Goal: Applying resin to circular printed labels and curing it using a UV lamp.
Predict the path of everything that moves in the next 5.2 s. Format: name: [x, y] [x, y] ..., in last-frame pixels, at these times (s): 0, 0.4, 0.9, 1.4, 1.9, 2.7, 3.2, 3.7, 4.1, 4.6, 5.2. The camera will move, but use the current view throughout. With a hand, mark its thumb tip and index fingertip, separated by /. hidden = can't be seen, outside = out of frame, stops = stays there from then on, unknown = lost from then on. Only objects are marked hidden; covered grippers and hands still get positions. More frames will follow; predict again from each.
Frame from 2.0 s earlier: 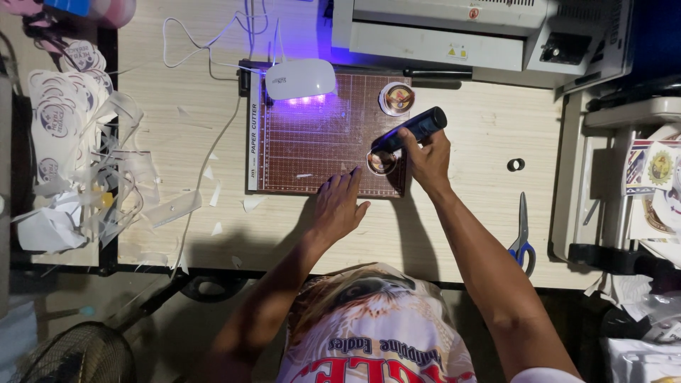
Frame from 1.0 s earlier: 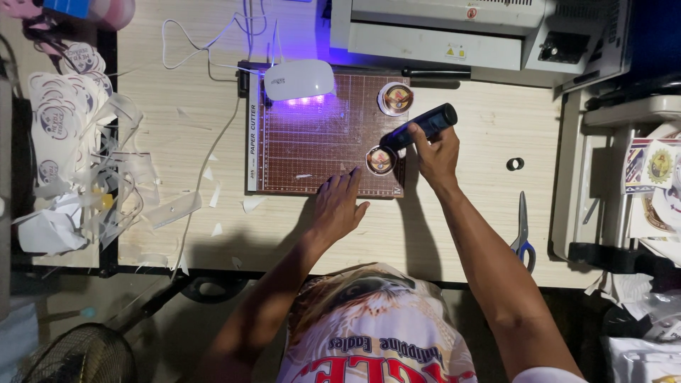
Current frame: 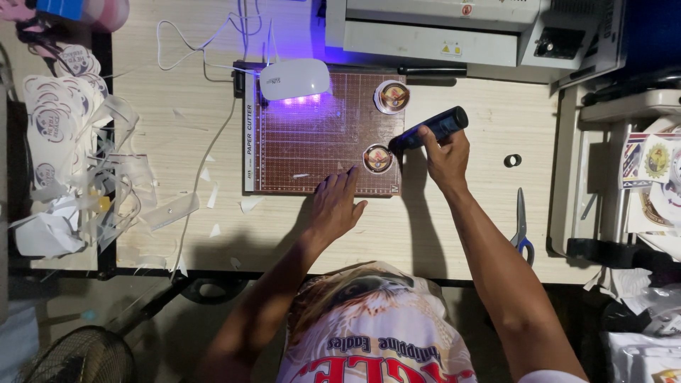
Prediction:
dark resin bottle with nozzle: [431, 129] [436, 134] [435, 139] [432, 146] [425, 148] [418, 134] [417, 144] [426, 134] [418, 129] [410, 136] [415, 143]
right hand: [422, 128]/[430, 134] [427, 133]/[435, 136] [427, 137]/[434, 142] [424, 145]/[430, 149] [415, 149]/[423, 152] [407, 134]/[416, 137] [407, 145]/[417, 151] [415, 135]/[424, 139] [406, 130]/[416, 133] [400, 137]/[409, 142] [405, 144]/[415, 149]

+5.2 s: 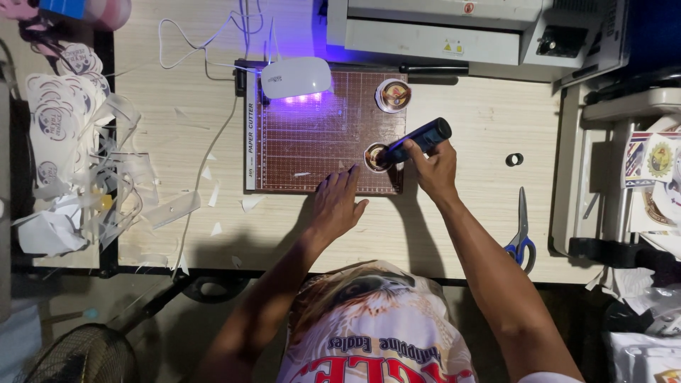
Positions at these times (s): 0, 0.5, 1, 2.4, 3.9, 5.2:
dark resin bottle with nozzle: [417, 141] [411, 133] [422, 126] [420, 145] [422, 141] [413, 136]
right hand: [406, 142]/[417, 148] [400, 134]/[409, 138] [411, 127]/[420, 130] [411, 145]/[418, 149] [414, 139]/[417, 145] [406, 134]/[410, 139]

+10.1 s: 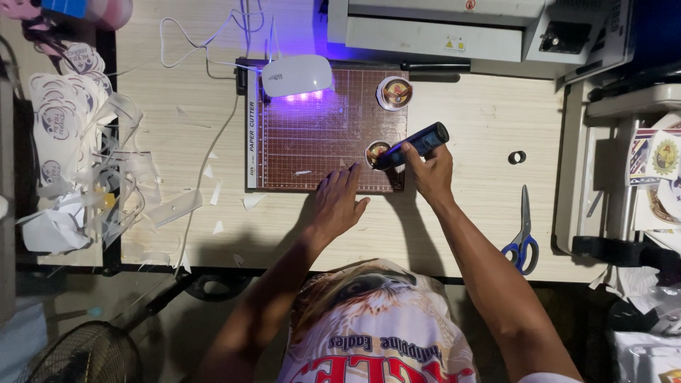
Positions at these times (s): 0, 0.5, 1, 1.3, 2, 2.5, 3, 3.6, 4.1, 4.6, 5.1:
dark resin bottle with nozzle: [414, 145] [418, 146] [415, 145] [418, 145] [426, 144] [429, 144] [433, 140] [437, 137] [438, 133] [436, 127] [437, 127]
right hand: [404, 145]/[413, 148] [408, 145]/[418, 151] [405, 145]/[414, 150] [409, 145]/[418, 149] [416, 144]/[425, 149] [419, 143]/[428, 147] [424, 139]/[431, 143] [429, 133]/[436, 139] [431, 129]/[436, 134] [428, 123]/[434, 128] [428, 123]/[434, 128]

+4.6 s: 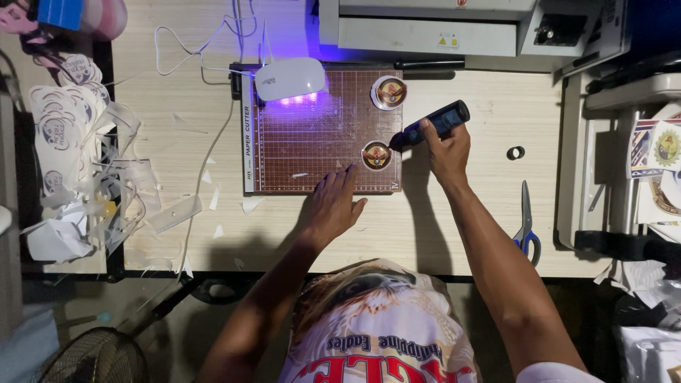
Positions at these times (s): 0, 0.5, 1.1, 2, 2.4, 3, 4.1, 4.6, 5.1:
dark resin bottle with nozzle: [432, 124] [433, 125] [425, 118] [411, 116] [408, 116] [405, 119] [404, 120] stops
right hand: [424, 121]/[430, 126] [424, 122]/[431, 126] [415, 115]/[422, 119] [399, 116]/[408, 120] [397, 116]/[407, 120] [394, 117]/[404, 121] [394, 119]/[403, 121] stops

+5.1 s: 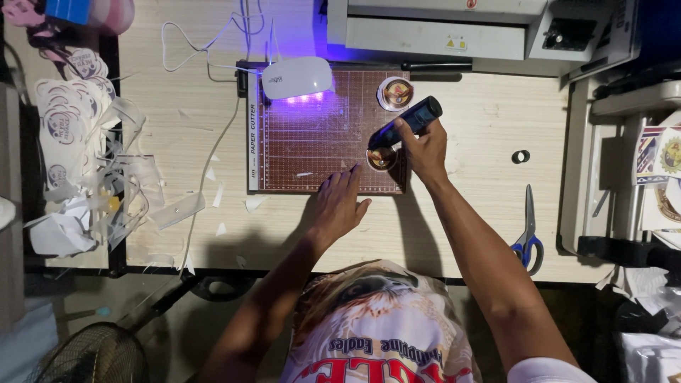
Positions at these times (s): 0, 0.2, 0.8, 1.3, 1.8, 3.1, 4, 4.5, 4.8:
dark resin bottle with nozzle: [408, 122] [412, 120] [425, 121] [424, 126] [426, 129] stops
right hand: [397, 121]/[406, 125] [402, 119]/[411, 122] [414, 119]/[421, 125] [413, 125]/[422, 129] [416, 129]/[425, 133] stops

